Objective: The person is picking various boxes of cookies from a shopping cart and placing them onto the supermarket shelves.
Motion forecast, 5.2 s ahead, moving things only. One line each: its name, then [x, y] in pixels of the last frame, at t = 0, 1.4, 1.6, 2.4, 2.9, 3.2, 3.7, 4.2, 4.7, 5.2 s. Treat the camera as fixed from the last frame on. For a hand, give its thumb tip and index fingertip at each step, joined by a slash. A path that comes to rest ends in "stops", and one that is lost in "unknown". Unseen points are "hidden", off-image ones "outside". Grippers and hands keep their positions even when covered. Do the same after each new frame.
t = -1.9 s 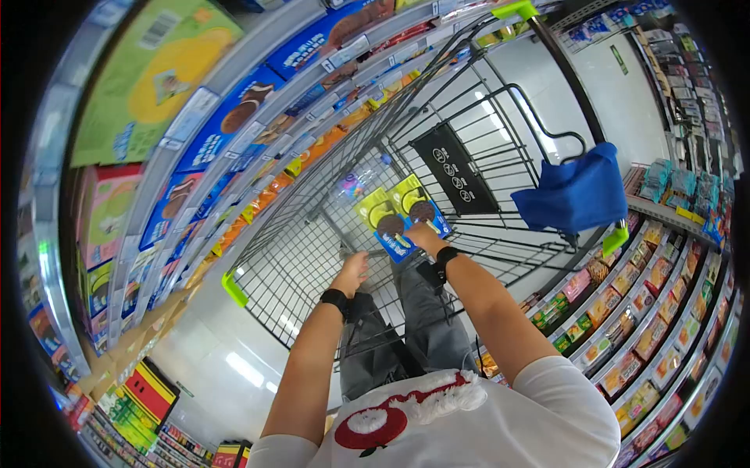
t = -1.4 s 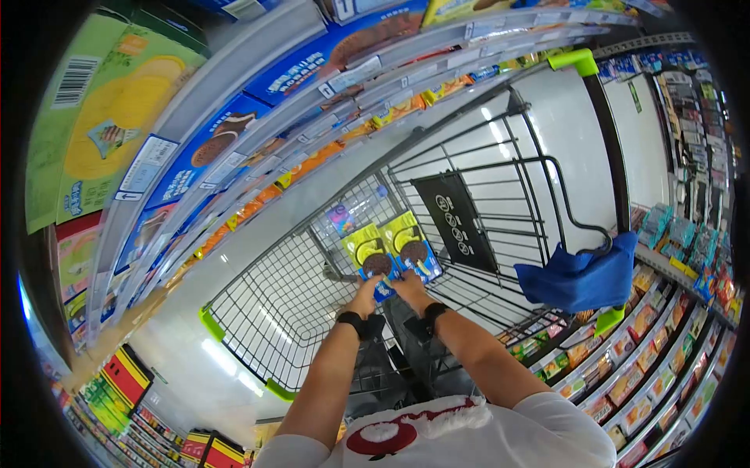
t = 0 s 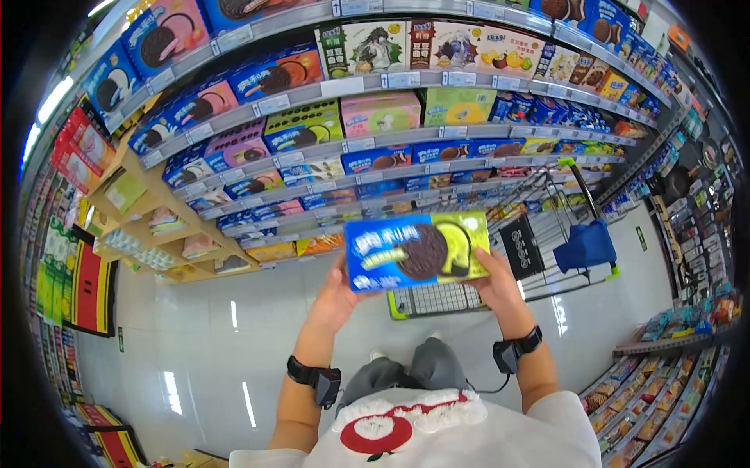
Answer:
blue and green Oreo box: [417, 250] [440, 356] [436, 358] [343, 308] [238, 234] [225, 224] [230, 222] [253, 216] [282, 221] [274, 216]
left hand: [340, 266]/[359, 247] [398, 429]/[338, 369] [410, 442]/[314, 374] [262, 325]/[270, 308] [176, 238]/[192, 236] [172, 221]/[187, 226] [179, 209]/[197, 209] [202, 196]/[218, 195] [235, 196]/[247, 197] [230, 193]/[242, 203]
right hand: [479, 252]/[466, 245] [506, 374]/[527, 314] [504, 354]/[509, 303] [398, 282]/[391, 300] [271, 207]/[265, 226] [249, 199]/[245, 217] [254, 203]/[249, 218] [280, 201]/[274, 214] [319, 212]/[309, 223] [309, 201]/[298, 215]

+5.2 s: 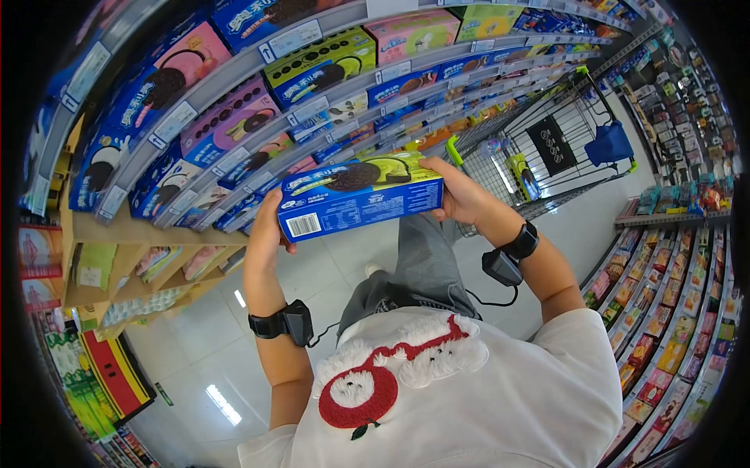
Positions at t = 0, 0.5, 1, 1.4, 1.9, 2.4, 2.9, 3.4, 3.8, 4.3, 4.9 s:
blue and green Oreo box: [359, 194] [344, 152] [355, 129] [340, 88] [342, 77] [323, 71] [319, 72] [319, 73] [319, 72] [323, 67] [323, 67]
left hand: [275, 189]/[293, 195] [283, 179]/[248, 141] [316, 172]/[259, 136] [291, 118]/[269, 84] [296, 110]/[284, 74] [283, 99]/[267, 66] [285, 94]/[267, 65] [286, 94]/[269, 65] [290, 95]/[274, 67] [291, 90]/[275, 65] [437, 188]/[447, 165]
right hand: [422, 161]/[408, 184] [408, 146]/[406, 111] [407, 128]/[410, 72] [385, 80]/[390, 48] [377, 74]/[383, 45] [363, 67]/[367, 26] [359, 60]/[362, 28] [358, 66]/[357, 34] [355, 63]/[355, 35] [365, 111]/[357, 73] [495, 226]/[504, 217]

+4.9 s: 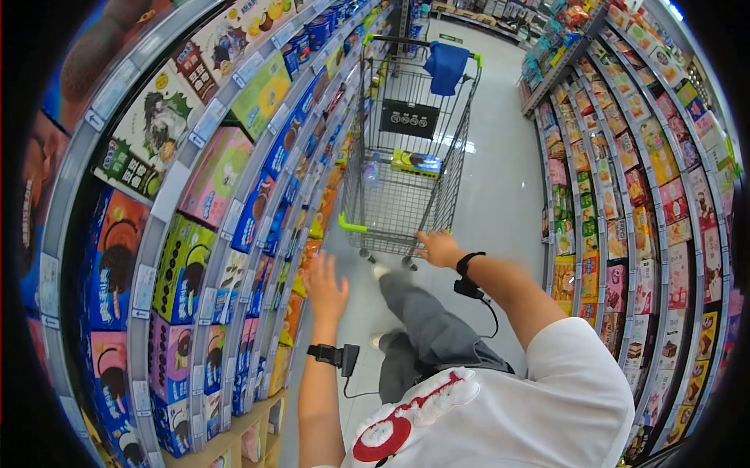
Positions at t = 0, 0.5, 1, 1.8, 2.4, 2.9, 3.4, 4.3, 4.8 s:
blue and green Oreo box: [416, 163] [416, 163] [416, 163] [398, 178] [390, 165] [447, 192] [436, 333] [285, 329] [260, 348]
left hand: [339, 279]/[328, 257] [385, 255]/[381, 248] [391, 159]/[403, 170] [395, 167]/[400, 182] [393, 166]/[384, 168] [479, 213]/[449, 189] [481, 385]/[416, 410] [309, 403]/[229, 418] [231, 403]/[211, 374]
right hand: [417, 251]/[418, 235] [404, 248]/[397, 236] [403, 153]/[408, 157] [404, 168]/[411, 167] [390, 149]/[391, 162] [449, 153]/[433, 169] [471, 255]/[428, 266] [310, 279]/[289, 270] [270, 319]/[262, 300]

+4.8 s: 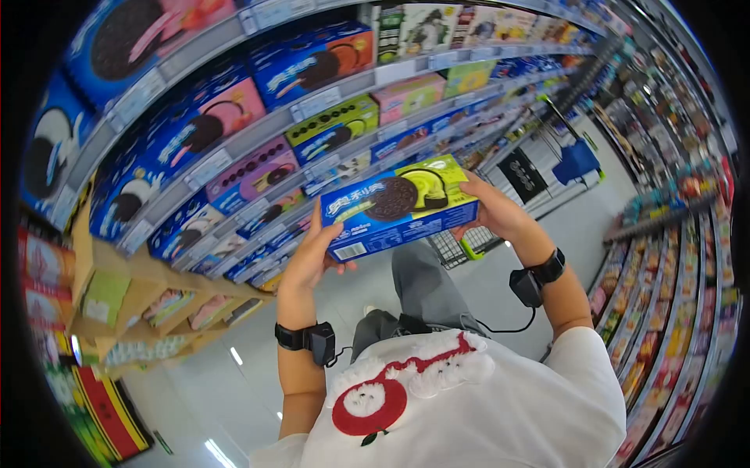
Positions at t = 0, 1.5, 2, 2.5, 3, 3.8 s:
blue and green Oreo box: [398, 207] [457, 190] [439, 174] [430, 166] [428, 155] [404, 156]
left hand: [337, 225]/[321, 199] [410, 202]/[426, 209] [389, 194]/[408, 198] [368, 180]/[386, 189] [357, 156]/[376, 175] [351, 180]/[335, 152]
right hand: [462, 183]/[443, 176] [462, 211]/[495, 143] [449, 192]/[475, 129] [462, 161]/[477, 128] [482, 142]/[477, 127] [453, 160]/[458, 124]

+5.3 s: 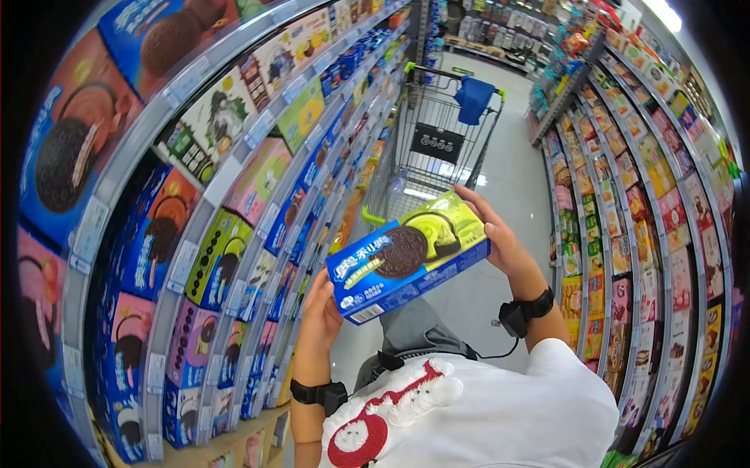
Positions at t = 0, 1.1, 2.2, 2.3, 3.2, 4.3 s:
blue and green Oreo box: [408, 256] [347, 277] [342, 275] [344, 276] [336, 276] [336, 264]
left hand: [325, 282]/[334, 262] [268, 311]/[291, 300] [268, 303]/[296, 303] [274, 301]/[300, 303] [270, 309]/[298, 304] [344, 331]/[366, 300]
right hand: [485, 227]/[456, 189] [405, 242]/[382, 205] [408, 233]/[387, 212] [409, 233]/[388, 212] [393, 237]/[376, 206] [350, 260]/[332, 189]

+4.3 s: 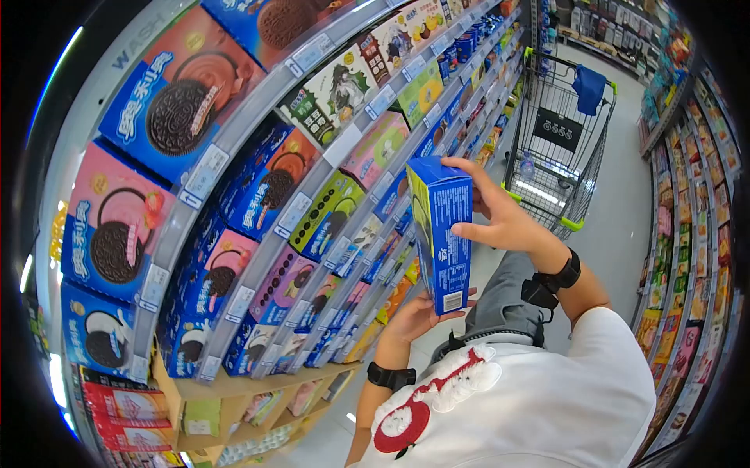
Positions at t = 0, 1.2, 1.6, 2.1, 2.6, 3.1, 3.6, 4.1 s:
blue and green Oreo box: [441, 234] [430, 226] [361, 238] [342, 230] [331, 223] [326, 223] stops
left hand: [433, 298]/[460, 275] [402, 255]/[359, 224] [346, 266]/[307, 257] [333, 261]/[306, 254] [320, 259]/[293, 248] [313, 256]/[287, 242] [314, 251]/[284, 235] [311, 248]/[287, 234]
right hand: [454, 231]/[448, 164] [480, 235]/[476, 189] [401, 226]/[388, 194] [370, 208]/[355, 183] [363, 206]/[348, 179] [356, 200]/[333, 180] [352, 197]/[328, 180] [349, 199]/[328, 183]

